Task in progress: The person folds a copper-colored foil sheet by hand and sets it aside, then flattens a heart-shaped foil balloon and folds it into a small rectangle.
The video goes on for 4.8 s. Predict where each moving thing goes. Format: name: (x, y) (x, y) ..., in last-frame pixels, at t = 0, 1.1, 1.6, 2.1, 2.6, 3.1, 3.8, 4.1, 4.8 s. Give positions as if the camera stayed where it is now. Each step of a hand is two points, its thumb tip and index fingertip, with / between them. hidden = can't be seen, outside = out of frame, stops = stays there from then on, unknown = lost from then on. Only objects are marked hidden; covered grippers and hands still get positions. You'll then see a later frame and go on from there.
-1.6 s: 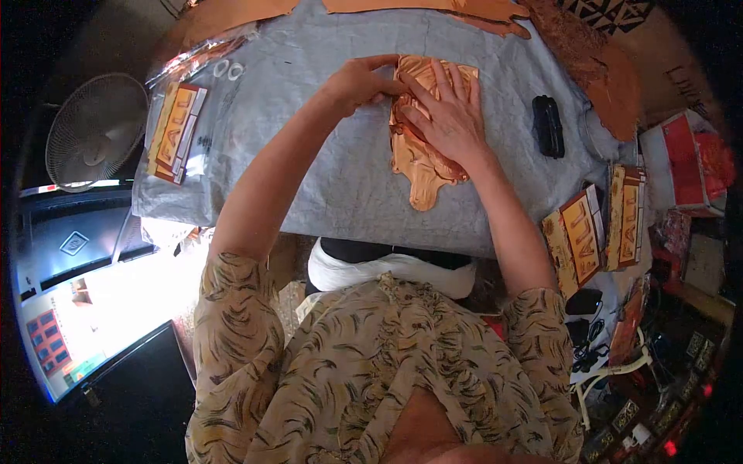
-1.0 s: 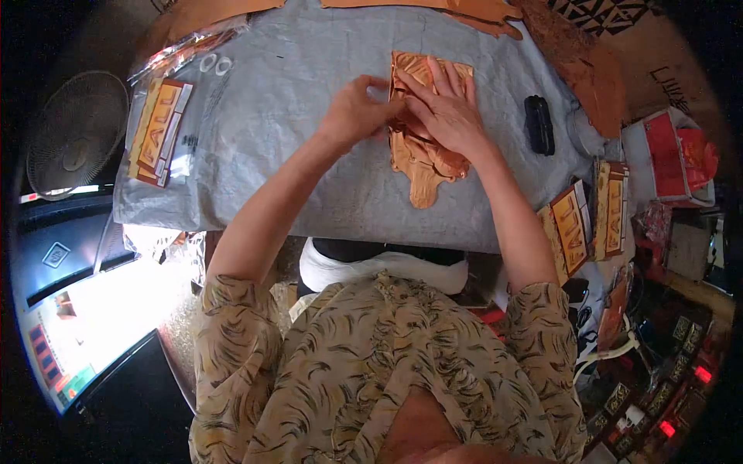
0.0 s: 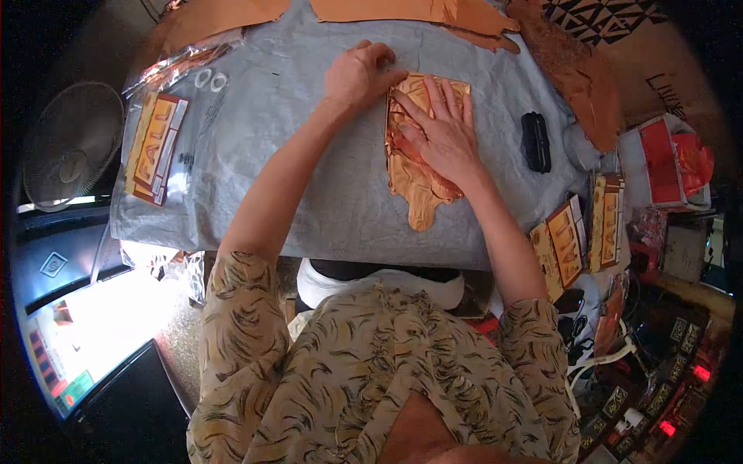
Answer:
left hand: (403, 73)/(387, 58) (389, 75)/(388, 65) (387, 67)/(382, 60) (389, 92)/(406, 78) (393, 115)/(407, 82) (390, 138)/(391, 88) (389, 146)/(388, 88) (394, 151)/(392, 90) (394, 155)/(387, 106)

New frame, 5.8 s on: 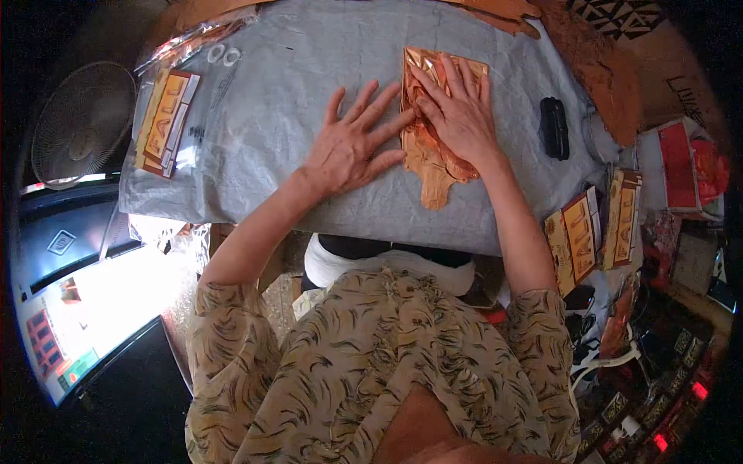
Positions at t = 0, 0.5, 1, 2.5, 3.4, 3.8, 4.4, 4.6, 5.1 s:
left hand: (403, 154)/(412, 119) (399, 156)/(406, 119) (398, 159)/(410, 125) (419, 127)/(402, 110) (412, 139)/(414, 124) (402, 143)/(416, 132) (393, 101)/(413, 89) (394, 108)/(416, 95) (394, 111)/(414, 100)
right hand: (419, 101)/(415, 69) (420, 100)/(415, 68) (418, 101)/(415, 68) (422, 98)/(414, 67) (423, 98)/(415, 67) (421, 100)/(415, 66) (419, 106)/(418, 68) (419, 106)/(418, 67) (454, 92)/(455, 58)

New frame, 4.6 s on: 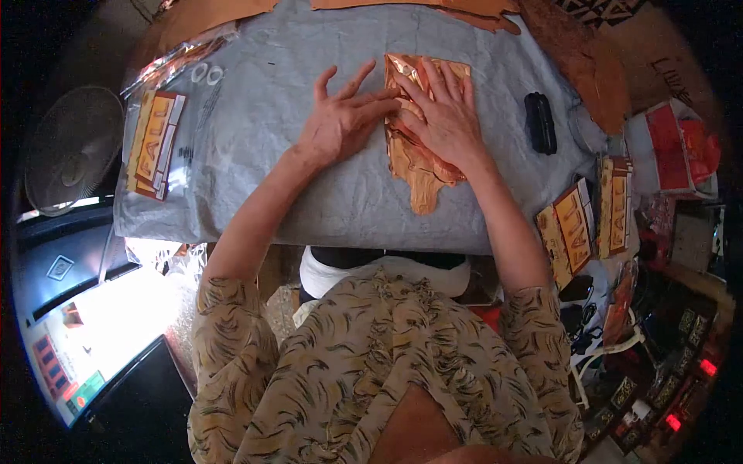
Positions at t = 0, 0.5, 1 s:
right hand: (403, 112)/(398, 73) (436, 96)/(434, 62) (487, 128)/(471, 118)

